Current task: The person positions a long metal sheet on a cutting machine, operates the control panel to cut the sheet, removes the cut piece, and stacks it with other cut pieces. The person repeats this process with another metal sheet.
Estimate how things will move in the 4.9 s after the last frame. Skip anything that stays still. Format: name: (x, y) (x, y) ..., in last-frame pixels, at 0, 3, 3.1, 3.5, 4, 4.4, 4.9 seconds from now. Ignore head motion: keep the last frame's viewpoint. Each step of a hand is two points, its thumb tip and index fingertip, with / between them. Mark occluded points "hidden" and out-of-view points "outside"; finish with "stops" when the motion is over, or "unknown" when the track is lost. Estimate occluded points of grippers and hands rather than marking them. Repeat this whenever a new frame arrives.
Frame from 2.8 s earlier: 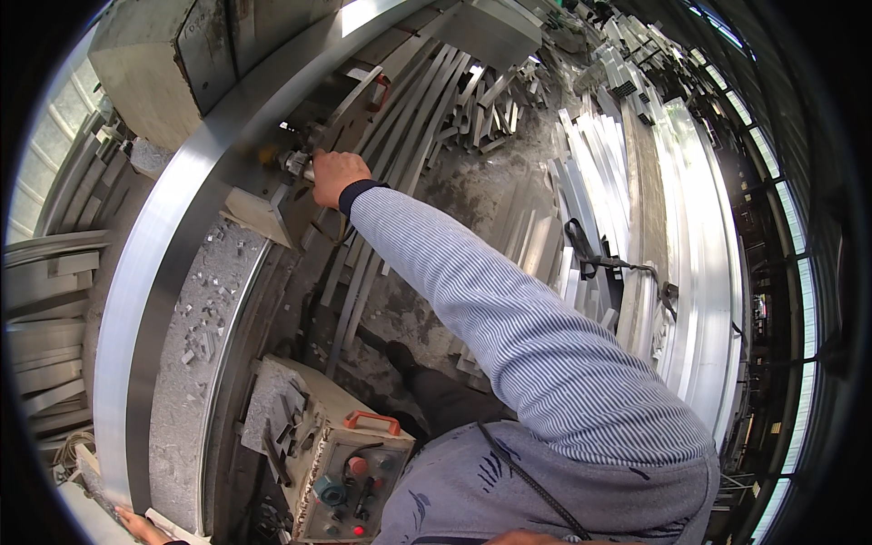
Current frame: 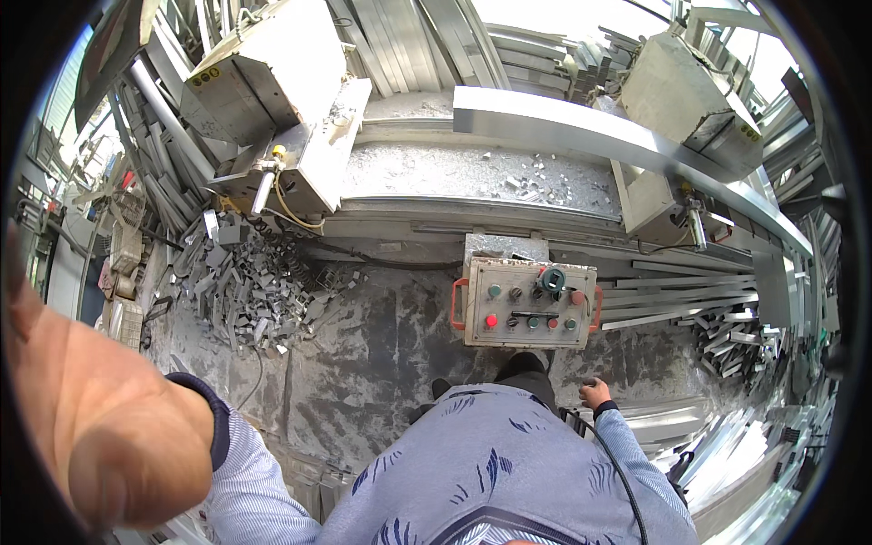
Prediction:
long rectangular aluminium tube: (634, 140) (634, 140) (634, 140) (604, 151) (597, 154) (520, 123) (446, 113)
left hand: (144, 345)/(31, 269) (357, 219)/(366, 211) (360, 215)/(368, 206) (332, 180)/(333, 173) (302, 178)/(300, 172) (328, 163)/(326, 157) (288, 212)/(287, 206)

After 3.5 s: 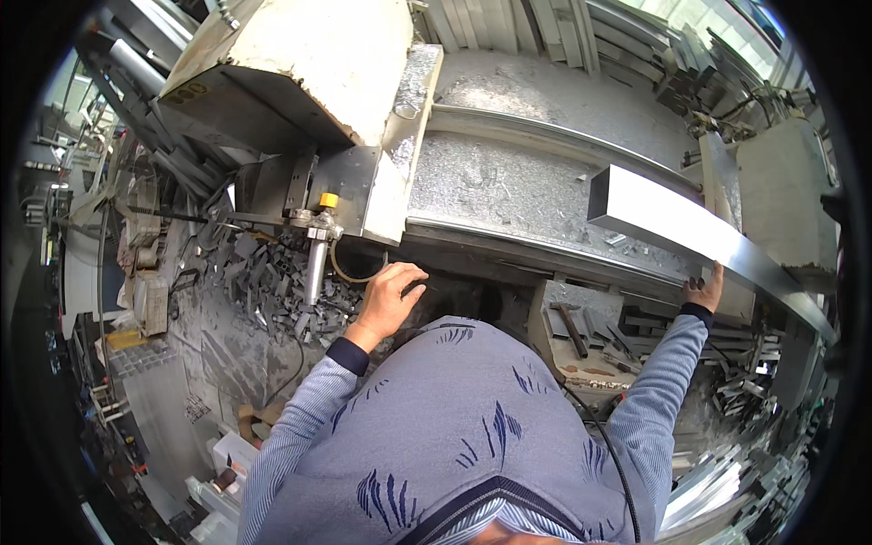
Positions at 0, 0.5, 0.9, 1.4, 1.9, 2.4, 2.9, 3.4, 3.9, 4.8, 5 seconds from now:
long rectangular aluminium tube: (715, 243) (706, 236) (654, 204) (573, 167) (548, 164) (519, 163) (501, 163) (503, 166) (513, 164) (538, 163) (548, 159)
left hand: (423, 290)/(423, 277) (377, 283)/(373, 273) (419, 272)/(415, 260) (359, 317)/(356, 308) (358, 313)/(355, 305) (364, 305)/(362, 297) (379, 292)/(377, 284) (413, 230)/(413, 211) (427, 181)/(430, 129) stops
right hand: (717, 262)/(711, 265) (719, 251)/(710, 243) (663, 221)/(645, 219) (554, 187)/(544, 189) (524, 184)/(514, 187) (496, 181)/(488, 183) (476, 182)/(471, 184) (475, 182)/(465, 190) (525, 192)/(514, 203) (694, 225)/(677, 216) (694, 221)/(677, 214)

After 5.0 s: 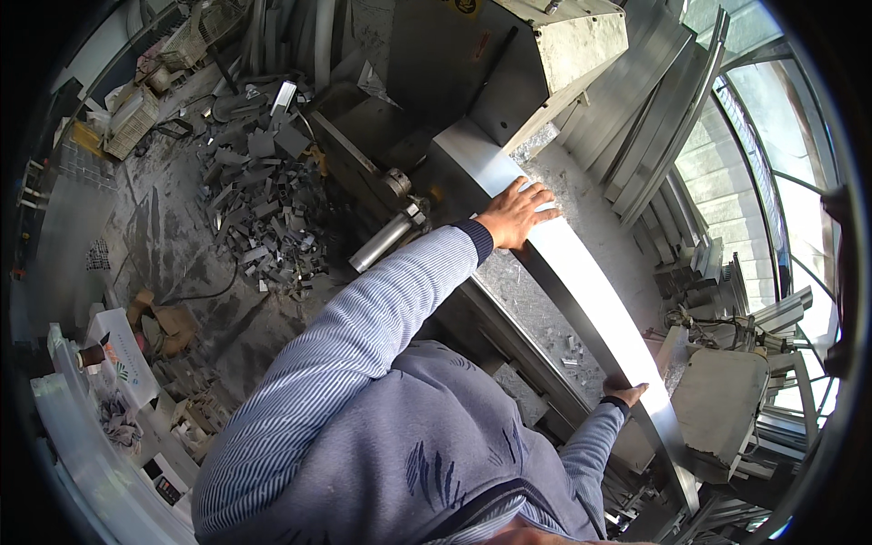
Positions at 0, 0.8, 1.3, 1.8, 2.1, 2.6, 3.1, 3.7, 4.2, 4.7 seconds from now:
long rectangular aluminium tube: (579, 279) (591, 297) (598, 307) (614, 337) (617, 345) (634, 369) (610, 332) (613, 340) (632, 413) (632, 413)
left hand: (523, 239)/(559, 210) (525, 241)/(559, 210) (523, 248)/(555, 210) (515, 227)/(555, 203) (512, 219)/(549, 195) (512, 222)/(551, 199) (522, 241)/(557, 206) (508, 267)/(531, 225) (337, 410)/(332, 395) (368, 453)/(362, 437)
right hand: (648, 384)/(637, 373) (572, 406)/(569, 403) (512, 463)/(518, 461) (496, 500)/(501, 500) (481, 494)/(490, 497) (479, 495)/(485, 498) (484, 492)/(487, 496) (454, 498)/(473, 499) (486, 509)/(501, 511) (492, 509)/(517, 508)

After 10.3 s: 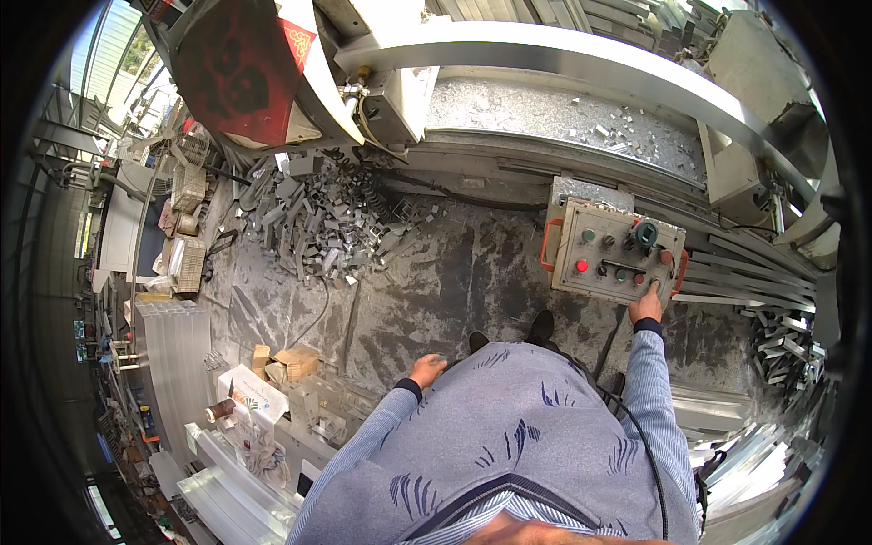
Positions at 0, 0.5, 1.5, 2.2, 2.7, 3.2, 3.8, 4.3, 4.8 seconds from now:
right hand: (640, 305)/(659, 280) (640, 304)/(659, 280) (640, 304)/(659, 279) (639, 305)/(659, 281) (635, 305)/(659, 282) (633, 305)/(657, 283) (637, 300)/(651, 286) (634, 305)/(653, 284) (591, 367)/(598, 369)

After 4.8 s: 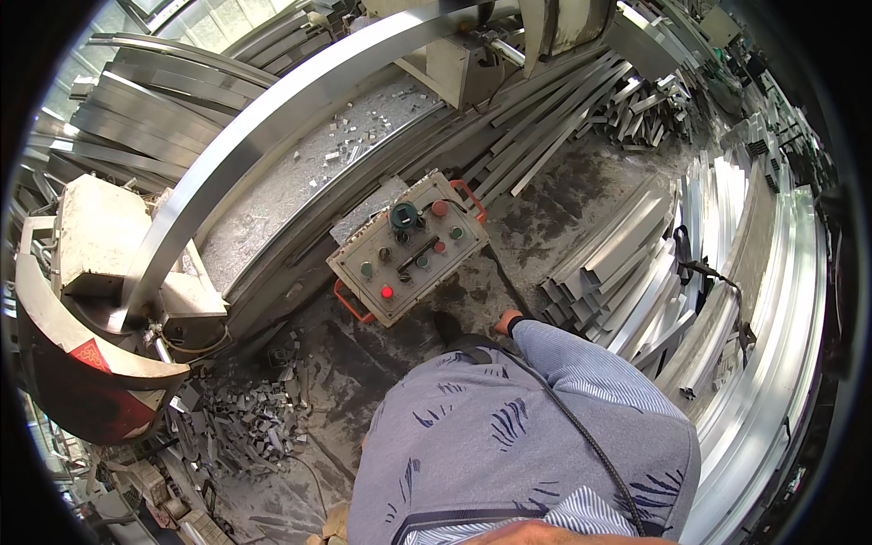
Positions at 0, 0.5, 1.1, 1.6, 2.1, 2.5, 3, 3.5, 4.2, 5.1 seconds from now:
long rectangular aluminium tube: (286, 102) (286, 102) (286, 102) (286, 102) (286, 102) (286, 102) (286, 102) (286, 102) (488, 9) (528, 16)
right hand: (495, 326)/(503, 319) (481, 294)/(486, 283) (519, 306)/(523, 295) (518, 330)/(521, 319) (530, 351)/(534, 338) (535, 364)/(539, 360) (569, 294)/(570, 288) (611, 277)/(613, 275) (638, 232)/(639, 235) (676, 139)/(674, 139)

